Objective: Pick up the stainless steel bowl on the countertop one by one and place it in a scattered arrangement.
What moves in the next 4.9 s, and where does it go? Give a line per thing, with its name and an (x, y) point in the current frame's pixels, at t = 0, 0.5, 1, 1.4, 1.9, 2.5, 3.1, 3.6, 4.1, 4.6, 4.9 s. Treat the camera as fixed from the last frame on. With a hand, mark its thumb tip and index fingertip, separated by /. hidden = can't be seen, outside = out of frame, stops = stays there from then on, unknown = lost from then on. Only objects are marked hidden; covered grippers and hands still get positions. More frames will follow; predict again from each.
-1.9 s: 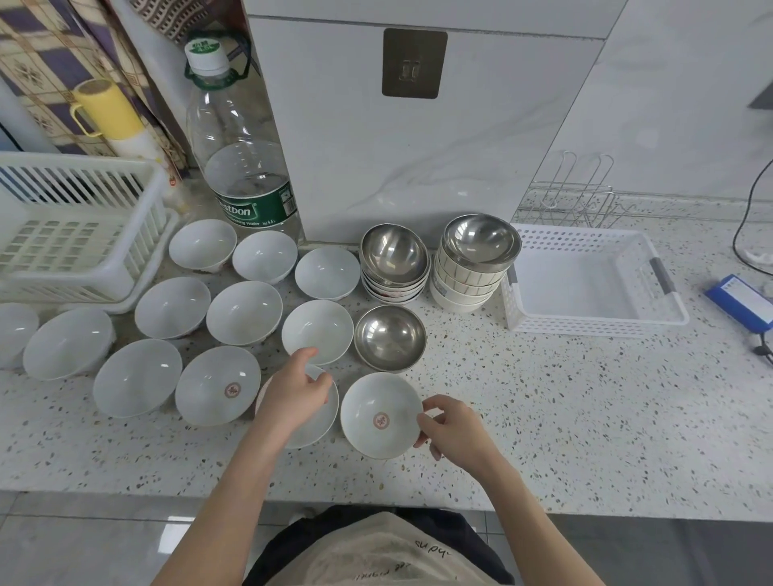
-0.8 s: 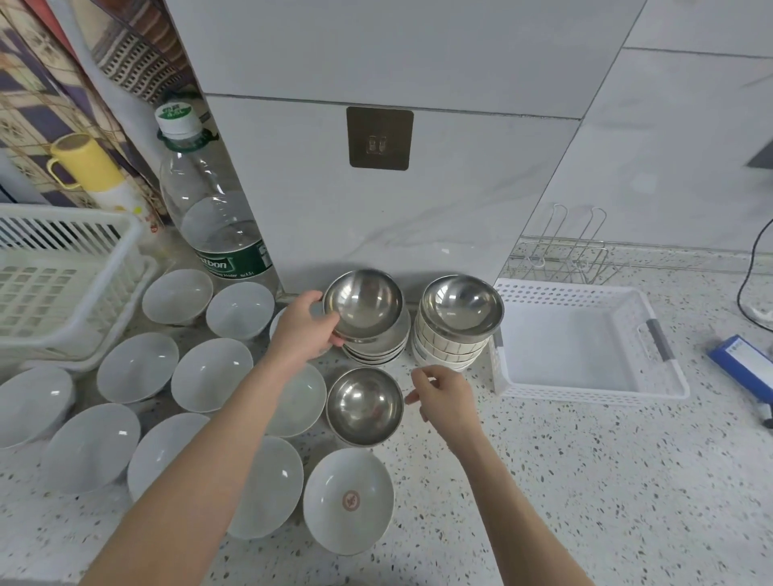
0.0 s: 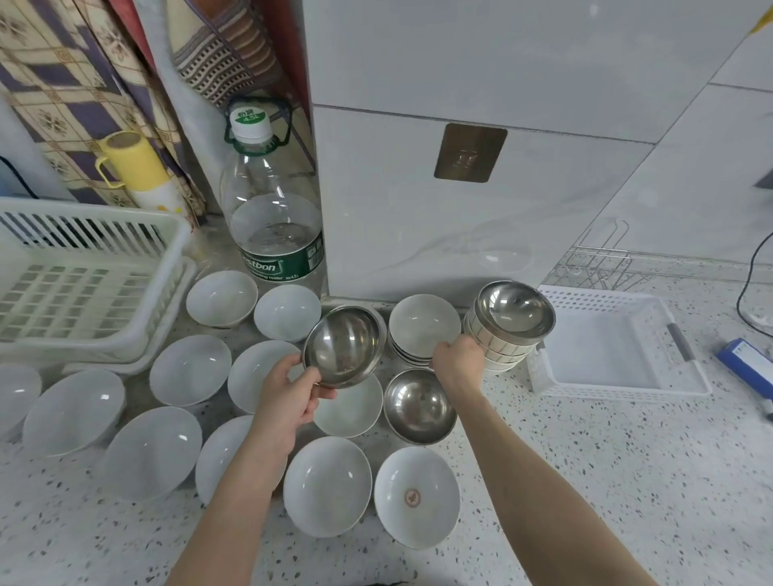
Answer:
stainless steel bowl: (344, 346) (333, 370) (442, 424) (509, 433) (501, 411) (493, 411) (499, 412) stops
off-white porcelain bowl: (424, 324) (429, 331) (570, 434) (628, 434) (609, 445) (575, 456) (518, 511) (506, 499) (495, 497) (488, 499) (488, 499)
left hand: (320, 373)/(317, 355) (311, 398)/(308, 376) (404, 441)/(408, 416) (488, 447)/(472, 424) (484, 429)/(451, 398) (473, 428)/(443, 406) (485, 506)/(474, 482) (468, 489)/(452, 453) (459, 492)/(434, 443) (463, 480)/(425, 447) (432, 441)/(421, 431)
right hand: (447, 351)/(441, 355) (463, 356)/(453, 346) (585, 483)/(573, 465) (641, 471)/(629, 455) (634, 466)/(620, 441) (611, 481)/(593, 453) (556, 522)/(538, 495) (544, 514)/(529, 488) (533, 513)/(523, 483) (544, 488)/(532, 475) (562, 448)/(557, 428)

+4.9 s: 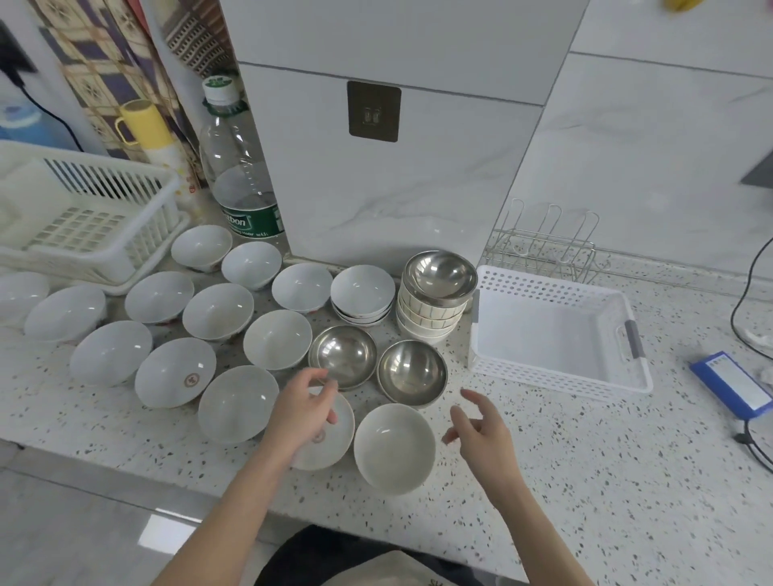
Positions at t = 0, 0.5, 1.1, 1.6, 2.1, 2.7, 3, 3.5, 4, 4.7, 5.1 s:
white porcelain bowl: (362, 290) (362, 290) (362, 290) (328, 276) (280, 294) (265, 310) (288, 319) (373, 354) (389, 386) (400, 395) (465, 443)
white porcelain bowl: hidden hidden hidden (368, 295) (360, 294) (355, 283) (391, 328) (506, 412) (482, 403) (478, 396) (476, 394)
left hand: (333, 380)/(330, 373) (328, 287)/(321, 282) (335, 296)/(346, 279) (302, 297)/(311, 274) (258, 319)/(268, 299) (244, 338)/(254, 316) (266, 348)/(275, 326) (351, 385)/(357, 359) (368, 418)/(369, 387) (371, 423)/(374, 387) (420, 449)/(437, 408)
right hand: (454, 407)/(457, 389) (407, 360)/(401, 353) (391, 368)/(388, 353) (375, 322)/(370, 334) (378, 315)/(387, 319) (379, 305)/(377, 302) (415, 355)/(404, 346) (534, 436)/(530, 425) (515, 421)/(508, 414) (509, 413)/(506, 406) (533, 435)/(515, 445)

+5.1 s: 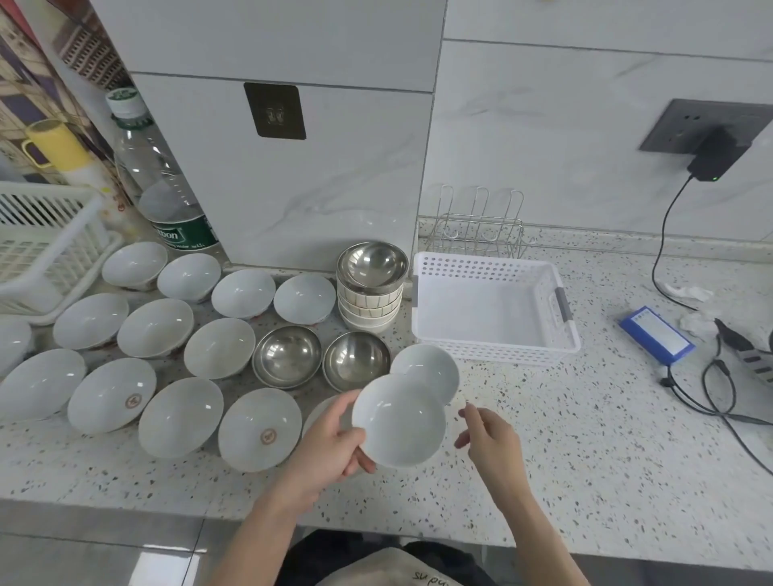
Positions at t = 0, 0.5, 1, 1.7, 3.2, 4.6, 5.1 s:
white porcelain bowl: (399, 419) (432, 461) (424, 454) stops
stainless steel bowl: (372, 266) (372, 266) (372, 266) (372, 266) (338, 245) (320, 322) (415, 359)
cream striped bowl: (368, 298) (368, 298) (368, 298) (368, 298) (368, 298) (489, 365) (556, 416)
left hand: (359, 433)/(372, 391) (407, 465)/(403, 421) (426, 499)/(408, 418) (417, 486)/(395, 415) (319, 257)/(325, 252) (306, 339)/(309, 336) (398, 376)/(403, 369)
right hand: (470, 404)/(456, 416) (471, 464)/(462, 450) (460, 457)/(451, 445) (457, 447)/(453, 446) (405, 323)/(405, 319) (491, 413)/(501, 384) (573, 456)/(588, 420)

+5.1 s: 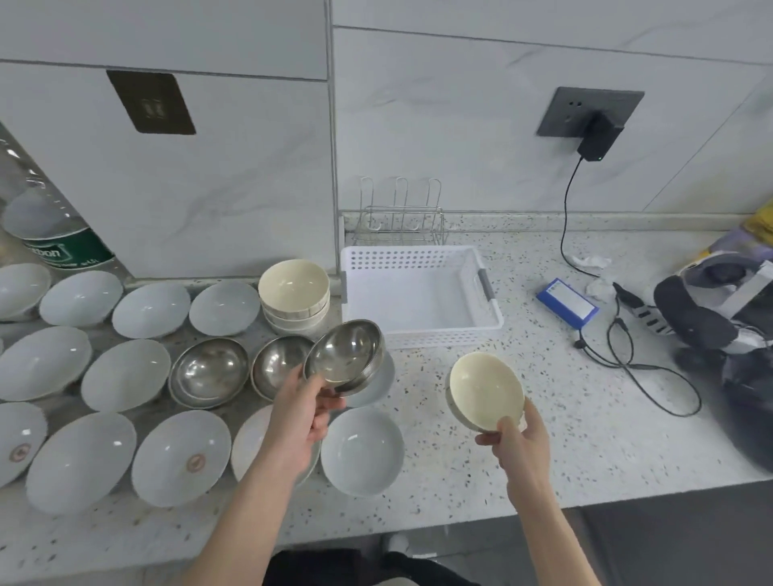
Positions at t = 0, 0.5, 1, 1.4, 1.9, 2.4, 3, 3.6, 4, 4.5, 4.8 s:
stainless steel bowl: (344, 356) (352, 392) (357, 406) (352, 409) (378, 410) (455, 451) (452, 450) (447, 442) stops
cream striped bowl: (486, 391) (442, 375) (435, 367) stops
left hand: (329, 377)/(333, 368) (344, 412)/(345, 407) (346, 430)/(344, 421) (341, 434)/(337, 421) (362, 432)/(353, 404) (445, 456)/(411, 408) (454, 486)/(407, 418) (446, 478)/(398, 413) (406, 435)/(373, 398) (341, 391)/(315, 360) (273, 319)/(252, 310)
right hand: (502, 426)/(514, 390) (469, 396)/(461, 358) (461, 392)/(459, 353) (456, 390)/(457, 352) (459, 382)/(465, 372) (481, 440)/(477, 440) (479, 446)/(475, 440) (469, 432)/(465, 433) (458, 367)/(454, 350) (462, 341)/(473, 324) (386, 314)/(387, 302)

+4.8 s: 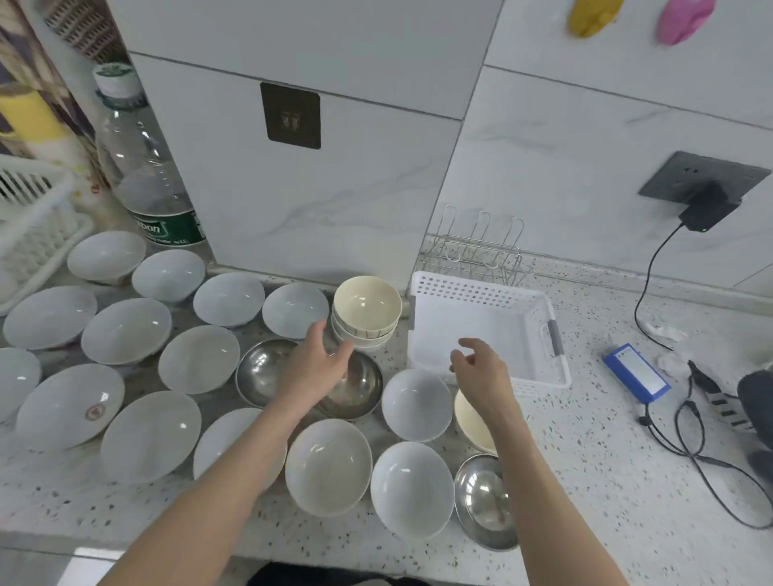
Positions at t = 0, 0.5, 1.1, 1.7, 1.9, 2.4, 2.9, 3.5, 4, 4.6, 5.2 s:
cream striped bowl: (367, 304) (368, 304) (338, 292) (284, 291) (286, 293) (381, 330) (485, 369) (500, 402) (547, 458) (605, 523) (600, 514)
ivory ceramic bowl: hidden hidden (375, 319) (365, 310) (387, 300) (513, 346) (590, 426) (558, 429) (558, 422) stops
left hand: (349, 336)/(326, 321) (342, 315)/(353, 293) (309, 312)/(313, 284) (272, 318)/(272, 307) (275, 322)/(274, 310) (369, 358)/(370, 347) (469, 399)/(471, 383) (486, 435)/(474, 404) (512, 477)/(507, 427) (566, 518)/(551, 459) (598, 566)/(545, 459)
right hand: (458, 353)/(458, 339) (413, 354)/(410, 344) (386, 331)/(380, 342) (385, 336)/(383, 321) (405, 335)/(400, 323) (532, 384)/(525, 360) (618, 459)/(607, 425) (592, 454)/(578, 420) (595, 445)/(593, 441) (620, 518)/(635, 547) (610, 508)/(619, 534)

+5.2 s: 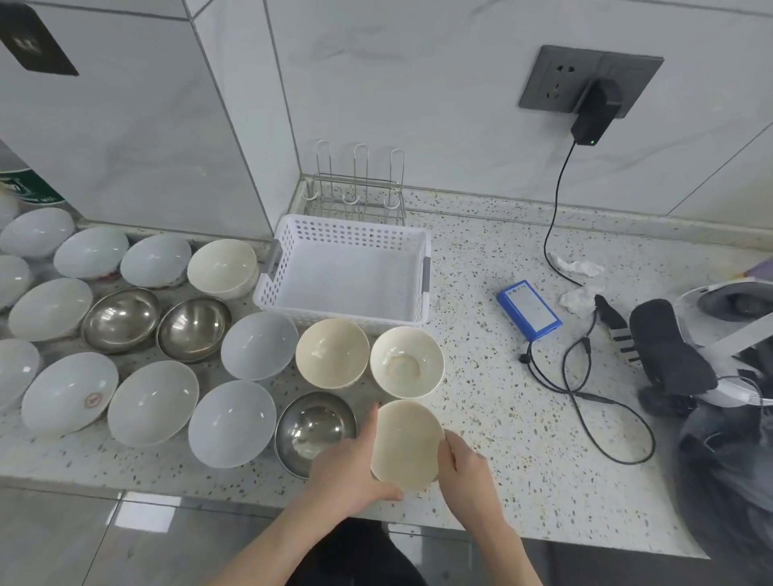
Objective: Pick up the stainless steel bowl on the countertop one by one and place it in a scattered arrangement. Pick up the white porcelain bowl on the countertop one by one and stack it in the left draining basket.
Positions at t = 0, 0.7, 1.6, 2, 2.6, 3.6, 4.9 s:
cream striped bowl: (406, 445) (386, 455) hidden hidden hidden hidden hidden
left hand: (408, 494)/(379, 394) (243, 396)/(250, 404) outside outside outside outside outside
right hand: (441, 441)/(439, 465) (357, 379)/(374, 370) outside outside outside outside outside

